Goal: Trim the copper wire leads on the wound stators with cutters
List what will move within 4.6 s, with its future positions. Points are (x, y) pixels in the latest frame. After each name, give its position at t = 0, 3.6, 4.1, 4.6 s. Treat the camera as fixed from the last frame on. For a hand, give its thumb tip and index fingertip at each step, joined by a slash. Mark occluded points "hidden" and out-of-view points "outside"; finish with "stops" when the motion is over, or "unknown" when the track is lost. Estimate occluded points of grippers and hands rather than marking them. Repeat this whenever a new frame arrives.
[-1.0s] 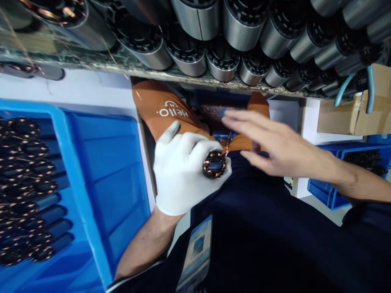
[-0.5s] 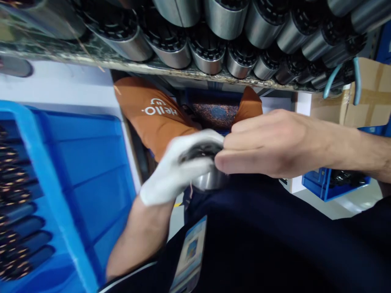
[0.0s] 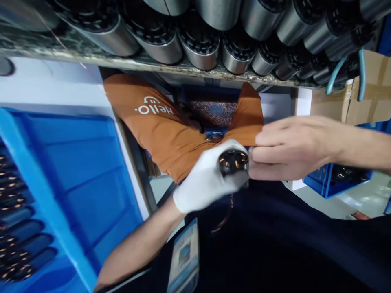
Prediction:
copper-wound stator: hidden (178, 133) (159, 130) (193, 142)
left hand: (247, 168)/(248, 171) (203, 167)/(206, 121) unknown
right hand: (248, 171)/(272, 168) (216, 118)/(162, 71) (208, 179)/(212, 176) (214, 161)/(238, 153)

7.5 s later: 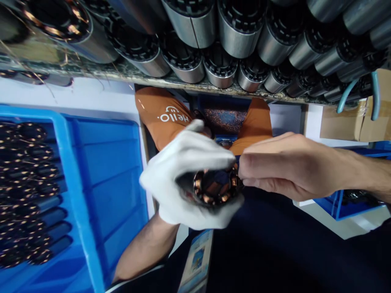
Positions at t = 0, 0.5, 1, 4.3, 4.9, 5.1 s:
teal-handled wire cutters: (360, 88) (360, 88) (360, 88) (227, 164) (213, 142) (240, 138)
copper-wound stator: (215, 185) (244, 174) (248, 168) (188, 175) (211, 166) (223, 163)
right hand: (245, 176)/(261, 186) (251, 173)/(265, 173) (269, 190)/(275, 183) (235, 178)/(207, 158) (215, 169)/(214, 159) (231, 185)/(223, 154)

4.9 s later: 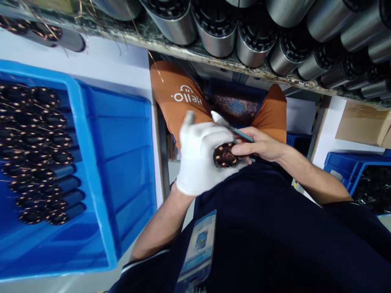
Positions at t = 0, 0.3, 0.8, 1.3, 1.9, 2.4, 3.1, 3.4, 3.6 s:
teal-handled wire cutters: (232, 129) (266, 127) (270, 165) (273, 153) (279, 158) (274, 155) (255, 130) (235, 139) hidden
copper-wound stator: (226, 155) (241, 153) (235, 157) (237, 147) (252, 149) (256, 157) (244, 152) (121, 185) (18, 210)
left hand: (252, 155)/(237, 130) (268, 164)/(255, 133) (253, 171)/(249, 153) (256, 158)/(244, 146) (262, 158)/(253, 149) (263, 158)/(256, 149) (256, 170)/(252, 153) (149, 196)/(119, 201) (54, 200)/(39, 208)
right hand: (232, 158)/(228, 148) (247, 176)/(243, 143) (283, 166)/(247, 148) (283, 158)/(255, 137) (286, 160)/(258, 140) (283, 152)/(254, 135) (255, 158)/(258, 152) (241, 150)/(231, 157) unknown

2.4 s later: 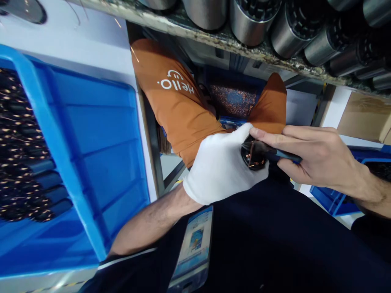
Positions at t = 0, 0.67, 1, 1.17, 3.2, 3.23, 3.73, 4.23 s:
teal-handled wire cutters: (274, 153) (254, 125) (231, 134) hidden (245, 152) (245, 152) (229, 113) (266, 153)
copper-wound stator: (254, 154) (241, 149) (97, 186) outside hidden hidden hidden hidden
copper-wound stator: hidden hidden hidden hidden (177, 160) (175, 160) (220, 144) (223, 153)
left hand: (261, 155)/(254, 145) (254, 168)/(249, 150) (132, 197)/(96, 204) (27, 199)/(9, 208) (220, 162)/(177, 126) (218, 162)/(176, 127) (238, 154)/(227, 133) (250, 182)/(251, 149)
right hand: (283, 149)/(252, 130) (252, 156)/(256, 148) (237, 146)/(226, 154) unknown

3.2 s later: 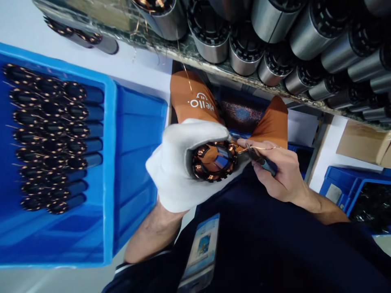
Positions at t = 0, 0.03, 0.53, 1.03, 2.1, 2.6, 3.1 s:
teal-handled wire cutters: (260, 160) (261, 160) (248, 130) (278, 161) (282, 159) (277, 161) (277, 137)
copper-wound stator: (213, 160) (213, 160) (238, 153) (243, 159) (255, 157) (259, 159) (264, 163)
left hand: (241, 166)/(225, 137) (240, 166)/(225, 138) (252, 162)/(247, 145) (262, 184)/(264, 158) (264, 163)/(258, 155) (267, 165)/(259, 160) (261, 185)/(256, 160)
right hand: (254, 167)/(237, 149) (254, 166)/(237, 150) (242, 152)/(237, 146) (258, 177)/(253, 153) (288, 160)/(262, 141) (281, 160)/(258, 143) (268, 178)/(254, 158)

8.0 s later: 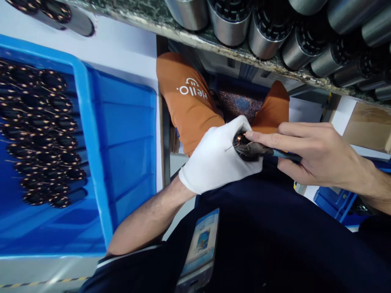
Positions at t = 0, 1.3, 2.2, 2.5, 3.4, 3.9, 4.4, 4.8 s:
teal-handled wire cutters: (272, 152) (274, 114) (244, 137) (246, 141) (256, 147) (249, 145) (242, 136) (234, 117)
copper-wound stator: hidden hidden outside outside hidden (183, 148) (193, 141) (224, 139)
copper-wound stator: (246, 146) (260, 142) (73, 187) (40, 183) hidden hidden hidden hidden
left hand: (252, 154)/(244, 143) (258, 167)/(259, 134) (94, 178)/(87, 186) (59, 179)/(21, 186) unknown
right hand: (281, 152)/(248, 133) (261, 157)/(254, 139) (239, 150)/(236, 149) (239, 153)/(239, 153) (250, 156)/(241, 146) (241, 159)/(222, 129) (235, 147)/(222, 130) (227, 136)/(225, 133)

